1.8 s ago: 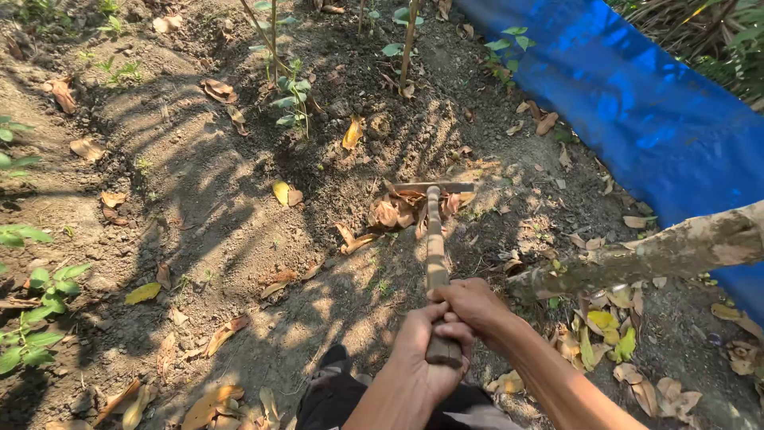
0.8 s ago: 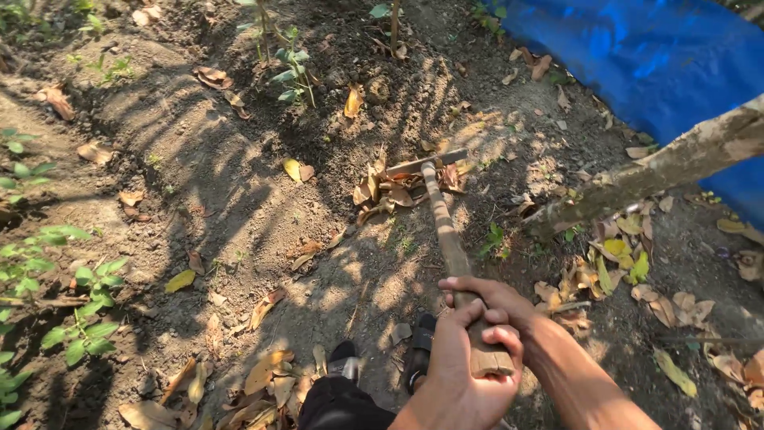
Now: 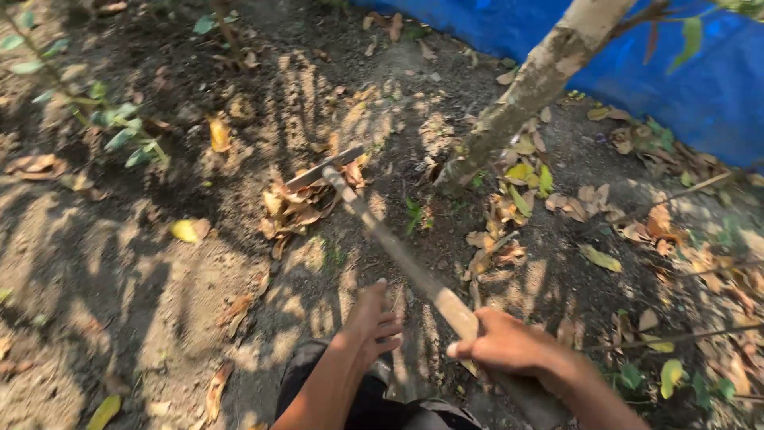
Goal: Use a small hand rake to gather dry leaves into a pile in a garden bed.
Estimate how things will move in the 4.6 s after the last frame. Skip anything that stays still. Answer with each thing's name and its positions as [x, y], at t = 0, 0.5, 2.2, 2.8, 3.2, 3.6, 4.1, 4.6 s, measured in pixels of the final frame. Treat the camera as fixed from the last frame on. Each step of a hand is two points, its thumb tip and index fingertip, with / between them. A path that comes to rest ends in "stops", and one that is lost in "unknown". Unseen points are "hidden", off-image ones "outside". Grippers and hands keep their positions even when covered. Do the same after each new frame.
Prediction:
wooden-handled hand rake: [396, 251] [375, 214] [360, 351] [308, 225] [309, 268] [312, 326] [271, 314] [302, 350]
bunch of dry brown leaves: [301, 205] [296, 193] [286, 295] [268, 274] [268, 274] [280, 273] [290, 288] [283, 300]
left hand: [381, 284]/[383, 301] [420, 271]/[424, 273] [402, 405]/[405, 411] [346, 281]/[350, 285] [344, 323]/[345, 329] [345, 349]/[347, 352] [311, 344]/[311, 346] [317, 372]/[305, 374]
right hand: [454, 352]/[471, 343] [463, 354]/[465, 315] unknown

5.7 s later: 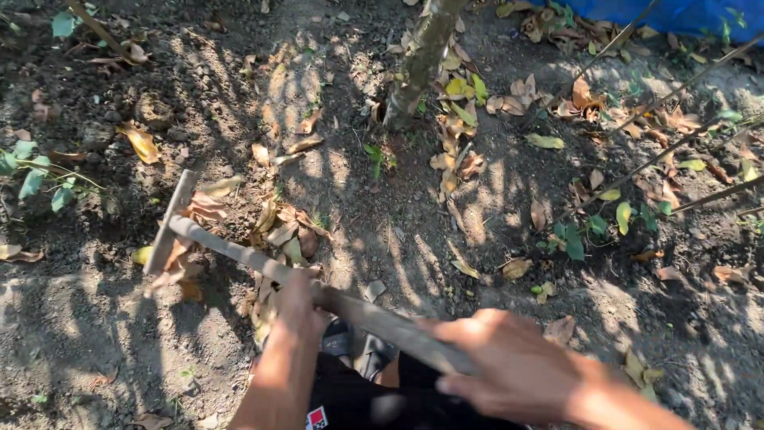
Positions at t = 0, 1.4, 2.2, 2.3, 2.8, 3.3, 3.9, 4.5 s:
wooden-handled hand rake: [277, 272] [419, 353] [355, 230] [340, 232] [344, 237] [344, 297] outside outside
bunch of dry brown leaves: [277, 248] [337, 308] [320, 290] [320, 290] [320, 290] [309, 300] [318, 355] [315, 404]
left hand: [312, 269]/[317, 274] [477, 360]/[479, 365] [380, 289]/[389, 286] [373, 292]/[383, 291] [371, 282]/[382, 298] [376, 340]/[390, 352] [375, 420]/[382, 426] outside
right hand: [447, 387]/[425, 323] outside [424, 337]/[425, 298] [427, 350]/[428, 302] [405, 358]/[419, 315] outside/[426, 418] outside outside

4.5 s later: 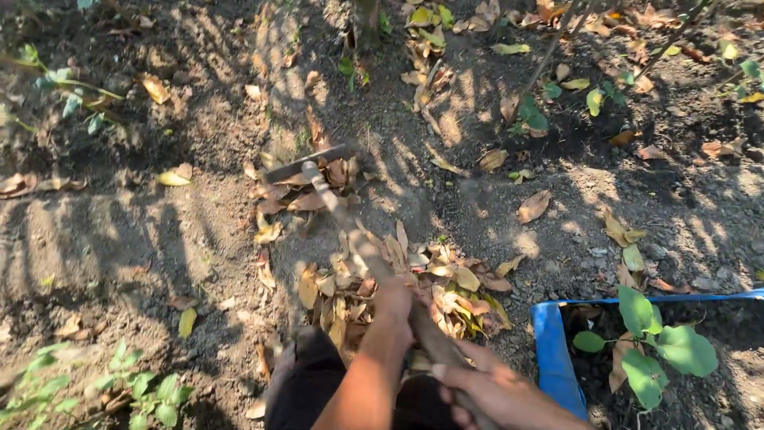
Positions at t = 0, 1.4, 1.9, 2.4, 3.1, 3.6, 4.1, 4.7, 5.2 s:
wooden-handled hand rake: [364, 248] [275, 239] [334, 313] [379, 343] [391, 274] [400, 365] [405, 389] [316, 317] [351, 362]
bunch of dry brown leaves: [304, 193] [314, 246] [363, 285] [394, 318] [365, 319] [389, 338] [393, 360] [382, 350] [391, 347]
left hand: [401, 276]/[411, 287] [287, 262]/[291, 266] [366, 323]/[372, 335] [402, 329]/[401, 335] [393, 295]/[394, 294] [410, 369]/[417, 377] [440, 423]/outside [321, 338]/[326, 339] [350, 354]/[348, 350]
right hand: [436, 375]/[433, 361] [326, 334]/[329, 314] outside outside [413, 362]/[408, 375] outside outside [360, 389]/[363, 391] outside

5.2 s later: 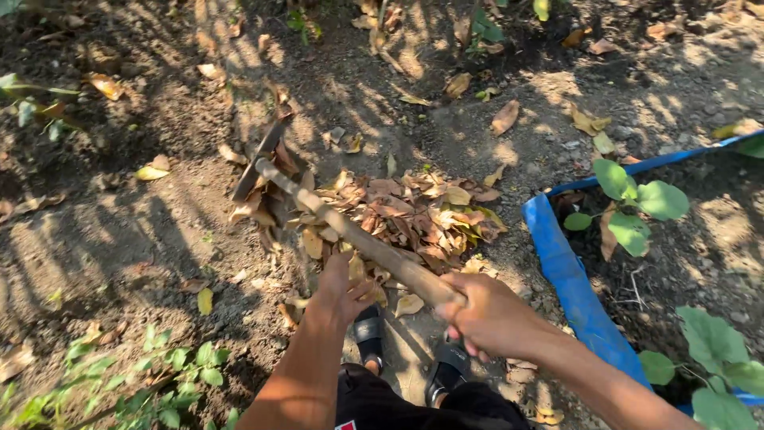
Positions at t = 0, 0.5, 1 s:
wooden-handled hand rake: [344, 227] [437, 286] [443, 220]
bunch of dry brown leaves: [382, 225] [422, 245] [419, 238]
left hand: [349, 251]/[349, 258] [466, 285]/[460, 297] [438, 221]/[434, 217]
right hand: [436, 308]/[438, 288] outside/[605, 429] [525, 320]/[512, 319]

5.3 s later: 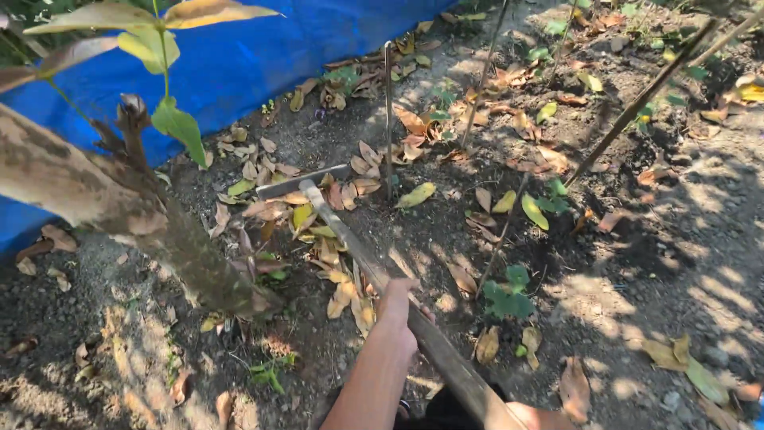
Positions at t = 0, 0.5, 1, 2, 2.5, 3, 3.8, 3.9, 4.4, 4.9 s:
wooden-handled hand rake: [370, 265] [341, 187] [328, 93] [346, 120] [324, 102] [316, 97] [367, 107] [342, 96] [310, 91] [357, 124]
bunch of yellow and brown leaves: [304, 217] [289, 166] [280, 104] [303, 135] [302, 144] [295, 127] [320, 83] [303, 90] stops
left hand: [414, 280]/[407, 291] [373, 187]/[372, 197] [346, 95]/[350, 105] [372, 135]/[377, 139] [351, 119]/[355, 123] [349, 110]/[355, 122] [399, 112]/[402, 122] [370, 102]/[373, 111] [340, 100]/[346, 115] [379, 130]/[385, 140]

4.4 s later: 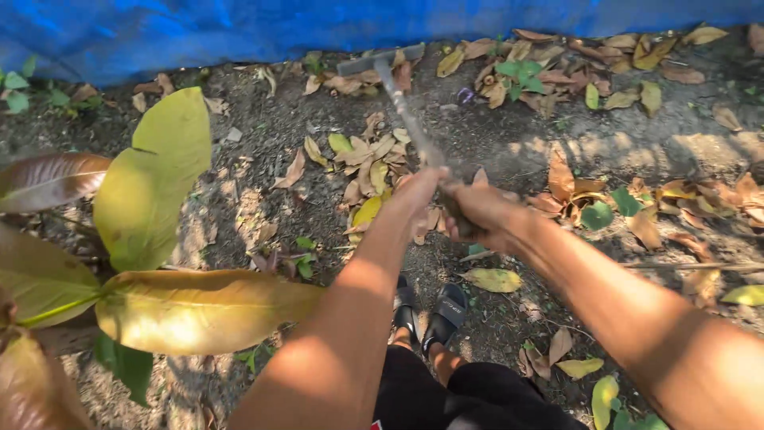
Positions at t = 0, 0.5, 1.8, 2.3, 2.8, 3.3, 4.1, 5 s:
wooden-handled hand rake: [418, 136] [452, 202] [481, 213] [474, 176] [437, 178] [411, 222] [403, 238] [409, 257]
bunch of yellow and brown leaves: [368, 177] [396, 156] [415, 151] [409, 167] [417, 183] [366, 173] [342, 172] [366, 181]
left hand: [445, 170]/[448, 181] [475, 220]/[477, 232] [543, 238]/[538, 244] [526, 195]/[526, 198] [448, 212]/[457, 219] [430, 256]/[436, 260] [415, 248]/[433, 272] [427, 290]/[427, 304]
right hand: [450, 187]/[448, 200] [518, 302]/[520, 323] [574, 256]/[547, 259] [658, 278]/[653, 296] [463, 228]/[450, 246] [456, 307]/[450, 332] outside [429, 409]/outside

